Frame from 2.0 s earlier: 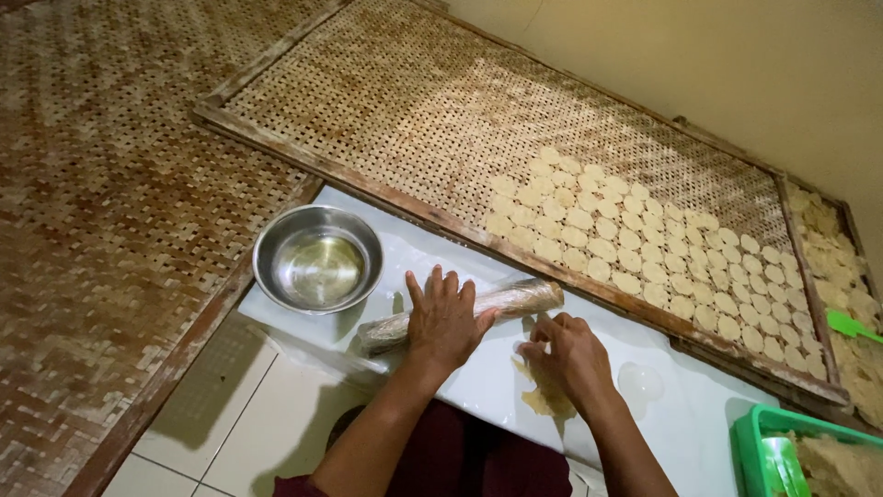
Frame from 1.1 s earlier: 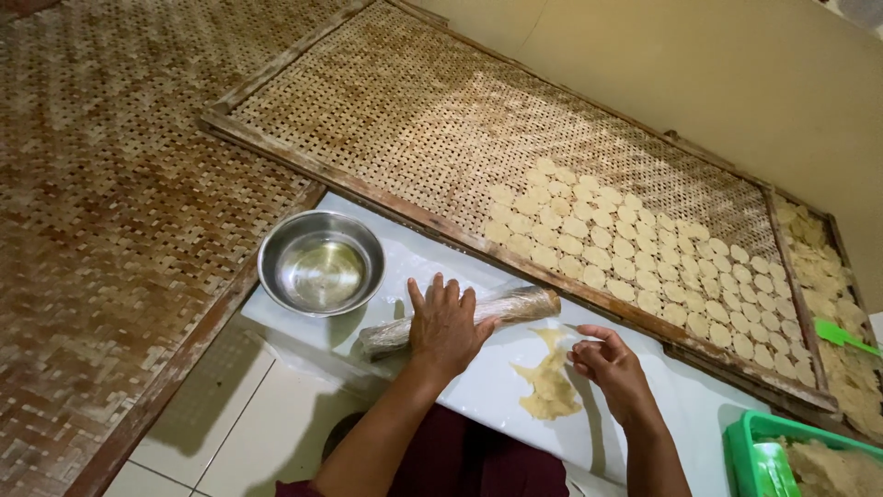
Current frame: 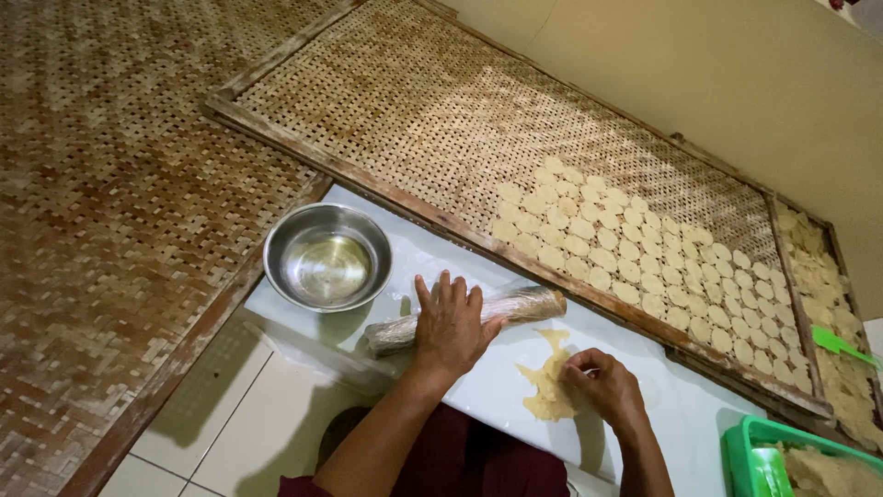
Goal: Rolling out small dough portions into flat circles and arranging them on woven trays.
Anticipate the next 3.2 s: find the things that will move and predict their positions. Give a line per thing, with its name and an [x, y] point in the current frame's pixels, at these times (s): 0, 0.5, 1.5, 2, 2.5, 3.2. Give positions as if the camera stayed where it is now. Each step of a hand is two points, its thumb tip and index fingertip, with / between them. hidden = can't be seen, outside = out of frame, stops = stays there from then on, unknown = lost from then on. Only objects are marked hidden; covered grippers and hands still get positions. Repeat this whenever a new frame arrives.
lump of yellow dough: [550, 382] [551, 382] [554, 360] [556, 359] [554, 371] [554, 371]
left hand: [503, 318]/[471, 292] [504, 317]/[471, 292] [508, 317]/[481, 286] [551, 345]/[560, 335] [564, 316]/[574, 301] [572, 315]/[583, 304]
right hand: [567, 371]/[569, 377] [575, 353]/[574, 337] [618, 324]/[612, 313] [622, 327]/[616, 313] [618, 338]/[599, 313] [610, 330]/[603, 306]

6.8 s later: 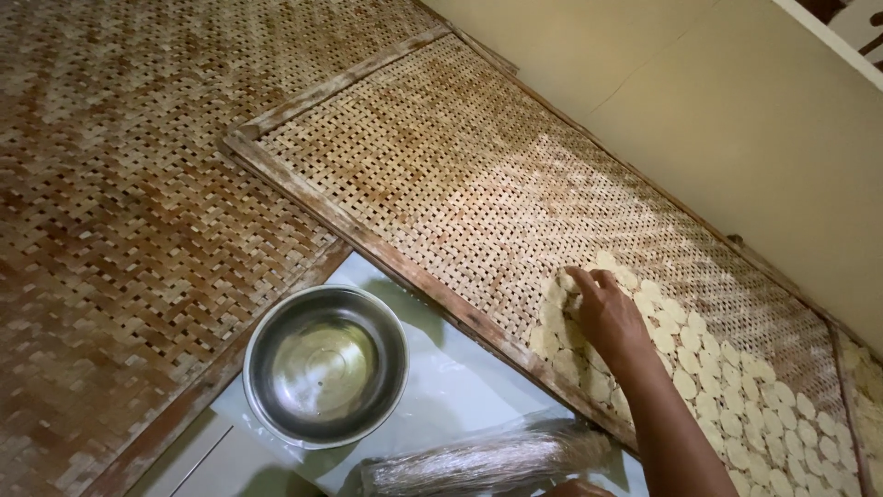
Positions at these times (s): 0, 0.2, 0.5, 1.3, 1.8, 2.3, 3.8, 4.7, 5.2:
plastic-wrapped wooden rolling pin: [483, 463] [483, 463] [483, 463] [497, 461] [498, 463] [496, 460] [587, 489] [602, 435] [570, 443]
flat dough circle: [566, 280] [585, 287] stops
right hand: [588, 308]/[569, 269] [631, 329]/[613, 296] outside/[702, 472] outside outside outside [660, 489]/[670, 450] outside outside

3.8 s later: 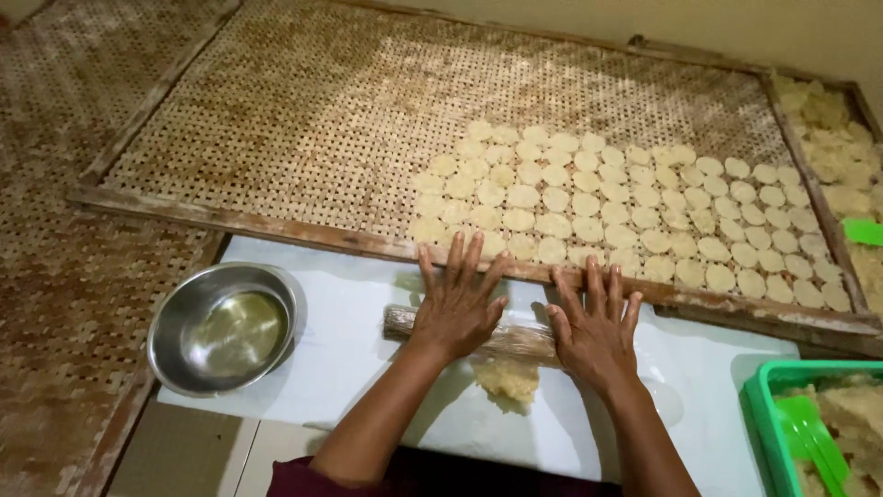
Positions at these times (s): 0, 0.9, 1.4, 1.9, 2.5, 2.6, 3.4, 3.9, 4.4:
plastic-wrapped wooden rolling pin: [494, 337] [460, 289] [440, 308] [463, 329] [480, 388] [484, 394] [485, 355] [488, 334] [489, 336]
left hand: [503, 298]/[502, 256] [465, 315]/[446, 261] [445, 337]/[424, 280] [466, 357]/[449, 301] [483, 422]/[493, 361] [483, 430]/[492, 370] [496, 336]/[502, 285] [489, 282]/[498, 243] [496, 288]/[501, 243]
right hand: [551, 307]/[558, 272] [630, 328]/[635, 298] [517, 371]/[517, 359] [534, 401]/[540, 394] [555, 427]/[539, 346] [547, 436]/[546, 382] [556, 343]/[559, 302] [551, 292]/[560, 255] [547, 295]/[565, 254]

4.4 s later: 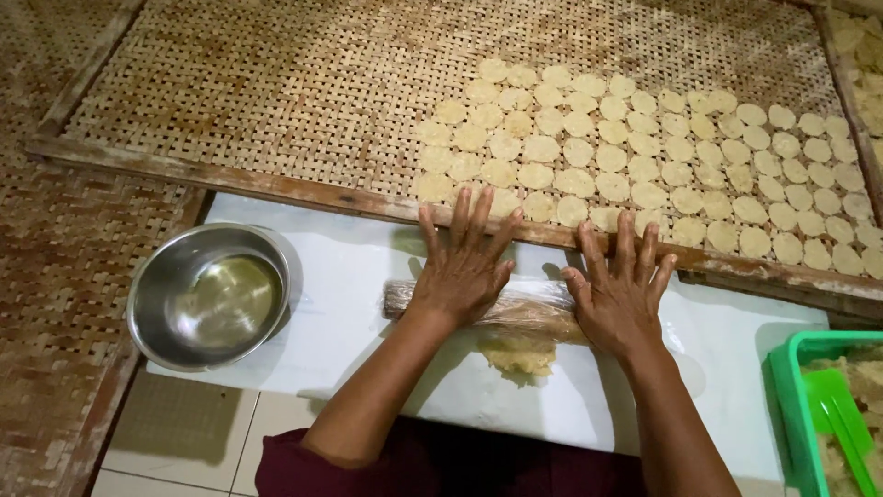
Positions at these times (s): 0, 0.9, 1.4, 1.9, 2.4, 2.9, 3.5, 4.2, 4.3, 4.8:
plastic-wrapped wooden rolling pin: [499, 311] [497, 338] [494, 285] [494, 292] [496, 328] [509, 351] [478, 278] [484, 286] [486, 289] [489, 325]
lump of yellow dough: [519, 353] [519, 353] [519, 353] [519, 353] [519, 353] [519, 353] [519, 361] [514, 377] [512, 379] [519, 386]
left hand: [508, 260]/[516, 212] [505, 312]/[515, 265] [518, 192]/[531, 174] [513, 206]/[529, 185] [496, 263]/[539, 233] [484, 372]/[471, 339] [464, 314]/[437, 281] [470, 323]/[441, 288] [471, 323]/[443, 290] [474, 357]/[455, 316]
right hand: [564, 268]/[585, 224] [576, 321]/[583, 276] [574, 214]/[591, 181] [566, 230]/[579, 193] [564, 285]/[590, 243] [655, 312]/[665, 277] [545, 335]/[545, 327] [539, 371]/[535, 356] [540, 376]/[527, 364] [586, 379]/[579, 357]

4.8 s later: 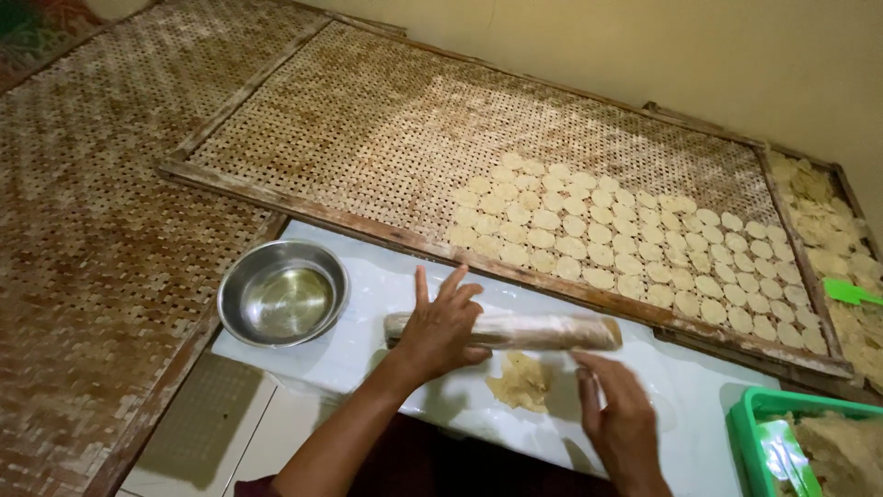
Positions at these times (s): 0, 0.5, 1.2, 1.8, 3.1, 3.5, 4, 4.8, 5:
plastic-wrapped wooden rolling pin: [502, 331] [503, 365] [507, 333] [509, 356] [498, 293] [499, 305] [499, 367] [504, 325] [504, 329]
left hand: [487, 358]/[474, 322] [521, 371]/[508, 327] [513, 291]/[524, 256] [517, 369]/[521, 320] [483, 321]/[479, 277] [487, 333]/[482, 287] [497, 392]/[494, 350] [509, 281]/[520, 246] [508, 289]/[518, 254]
right hand: [582, 379]/[577, 361] [574, 354]/[573, 329] [569, 302]/[583, 269] [574, 367]/[583, 328] [540, 390]/[538, 373] [549, 392]/[547, 369] [576, 364]/[567, 339] [572, 284]/[580, 257] [571, 297]/[581, 267]

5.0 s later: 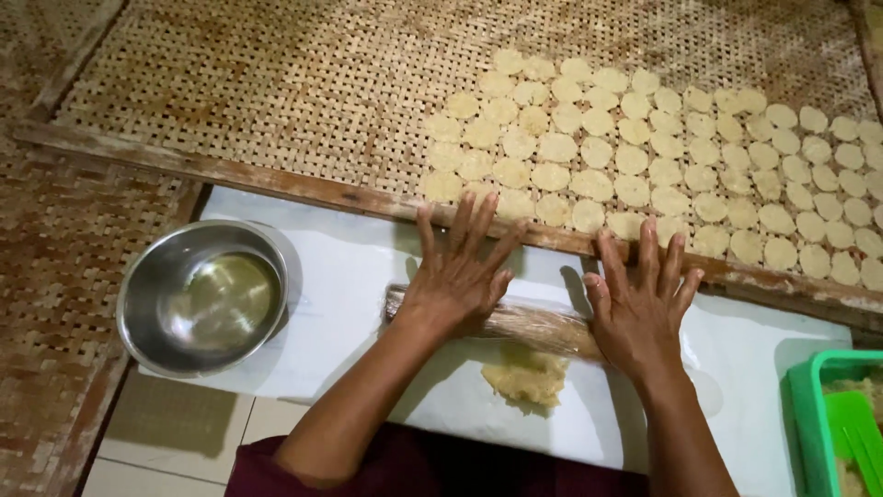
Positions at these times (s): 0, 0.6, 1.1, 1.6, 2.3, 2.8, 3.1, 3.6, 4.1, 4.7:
plastic-wrapped wooden rolling pin: [504, 322] [502, 327] [504, 307] [499, 331] [508, 342] [506, 295] [502, 331] [487, 331] [414, 326] [410, 331]
small clear plastic cup: [704, 392] [704, 392] [704, 392] [704, 392] [704, 392] [704, 392] [704, 392] [673, 388] [641, 383] [515, 341]
left hand: [506, 271]/[519, 225] [502, 278]/[519, 230] [504, 251]/[519, 200] [500, 310]/[514, 262] [507, 343]/[498, 287] [517, 250]/[521, 200] [513, 326]/[502, 271] [468, 350]/[458, 322] [420, 351]/[389, 318] [426, 344]/[383, 323]
right hand: [588, 278]/[602, 235] [583, 281]/[603, 238] [581, 260]/[605, 214] [586, 318]/[594, 274] [588, 357]/[618, 311] [579, 259]/[600, 214] [577, 324]/[600, 278] [666, 378]/[690, 327] [639, 403]/[637, 358] [530, 368]/[503, 322]

